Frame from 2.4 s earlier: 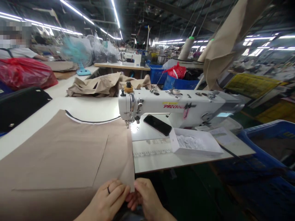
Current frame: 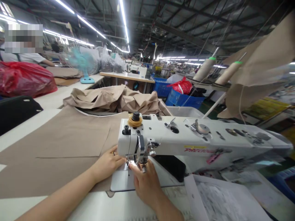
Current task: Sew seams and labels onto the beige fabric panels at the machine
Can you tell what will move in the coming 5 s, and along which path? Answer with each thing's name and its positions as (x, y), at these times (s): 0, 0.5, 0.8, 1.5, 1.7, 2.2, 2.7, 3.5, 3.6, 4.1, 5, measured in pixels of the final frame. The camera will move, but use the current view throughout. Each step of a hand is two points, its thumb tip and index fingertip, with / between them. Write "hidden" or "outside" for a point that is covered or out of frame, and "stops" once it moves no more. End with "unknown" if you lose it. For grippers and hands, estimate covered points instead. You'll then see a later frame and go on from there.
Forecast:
beige fabric panel with pocket and black-and-white trim: (71, 146) (68, 147) (50, 165) (39, 217) outside outside (50, 211) (57, 202) (54, 202) (59, 201) (64, 189)
left hand: (124, 161)/(125, 164) (117, 157)/(119, 156) (85, 159)/(80, 143) (120, 180)/(114, 180) (117, 187)/(115, 188) (117, 188)/(114, 193) (123, 168)/(125, 168) (124, 183)/(131, 171) (124, 184)/(131, 171) (125, 194)/(129, 176) (126, 177)/(125, 163)
right hand: (137, 174)/(129, 165) (138, 174)/(129, 165) (139, 173)/(131, 168) outside (120, 209)/(119, 201) (119, 216)/outside (124, 186)/(125, 179) (128, 182)/(127, 173) (129, 182)/(128, 173) (132, 175)/(129, 170) (134, 175)/(129, 166)

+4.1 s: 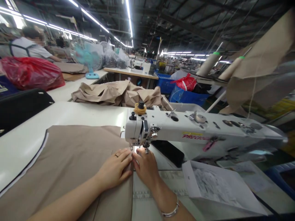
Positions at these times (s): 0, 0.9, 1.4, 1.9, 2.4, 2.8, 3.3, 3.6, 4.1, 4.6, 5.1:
beige fabric panel with pocket and black-and-white trim: (76, 174) (80, 165) (72, 175) (64, 188) (66, 186) (70, 174) (87, 139) (88, 139) (89, 136) (90, 132) (89, 136)
left hand: (129, 173)/(133, 160) (130, 160)/(129, 149) outside outside outside (119, 209)/(122, 216) (117, 164)/(127, 166) (121, 163)/(128, 167) (125, 162)/(131, 162) (129, 147)/(130, 149) (106, 132)/(110, 128)
right hand: (135, 159)/(132, 155) (137, 159)/(133, 152) outside outside outside (139, 181)/(128, 176) (140, 161)/(130, 155) (140, 160)/(131, 153) (140, 164)/(131, 160) (140, 159)/(133, 151) (141, 159)/(133, 152)

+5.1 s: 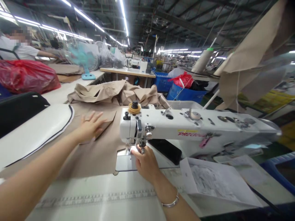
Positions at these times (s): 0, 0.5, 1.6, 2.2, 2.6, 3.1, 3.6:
beige fabric panel with pocket and black-and-white trim: (85, 138) (30, 192) (50, 188) (58, 182) (59, 182) (60, 184) (81, 165)
right hand: (139, 159)/(131, 152) (116, 190)/(113, 177) (122, 185)/(125, 197) (128, 164)/(127, 161) (130, 160)/(129, 155) (131, 162)/(129, 158) (171, 172)/(172, 179)

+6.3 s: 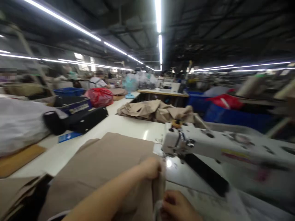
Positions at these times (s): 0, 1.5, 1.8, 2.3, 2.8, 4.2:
beige fabric panel with pocket and black-and-white trim: (106, 178) (122, 161) (124, 160) (124, 160) (124, 161) (127, 159)
left hand: (158, 178)/(163, 177) (164, 190)/(167, 165) (163, 192)/(164, 167) (162, 194)/(168, 164) (164, 197)/(168, 170) (163, 170)/(168, 165)

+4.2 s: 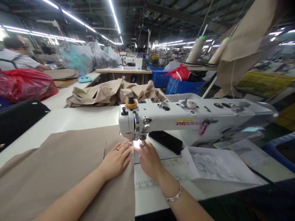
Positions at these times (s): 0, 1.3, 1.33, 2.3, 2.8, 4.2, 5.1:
beige fabric panel with pocket and black-and-white trim: (74, 172) (61, 203) (62, 201) (78, 158) (82, 140) (77, 153) (52, 184)
left hand: (128, 159)/(133, 151) outside unknown
right hand: (143, 156)/(134, 150) outside outside (140, 155)/(131, 154) (140, 154)/(132, 152) (138, 158)/(134, 157) (133, 175)/(122, 171)

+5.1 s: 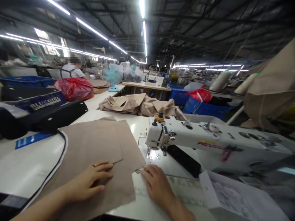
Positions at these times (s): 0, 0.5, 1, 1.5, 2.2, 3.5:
beige fabric panel with pocket and black-and-white trim: (92, 163) (96, 162) (97, 163) (105, 164) (104, 167) (119, 159)
left hand: (106, 183)/(114, 174) (128, 167)/(134, 165) (129, 171)/(134, 168) (106, 160)/(109, 164) (100, 172)/(104, 176) (148, 162)/(148, 167)
right hand: (149, 179)/(140, 173) (144, 185)/(135, 179) (131, 178)/(130, 180) (130, 178)/(134, 190) (128, 193)/(127, 193) (151, 201)/(148, 201)

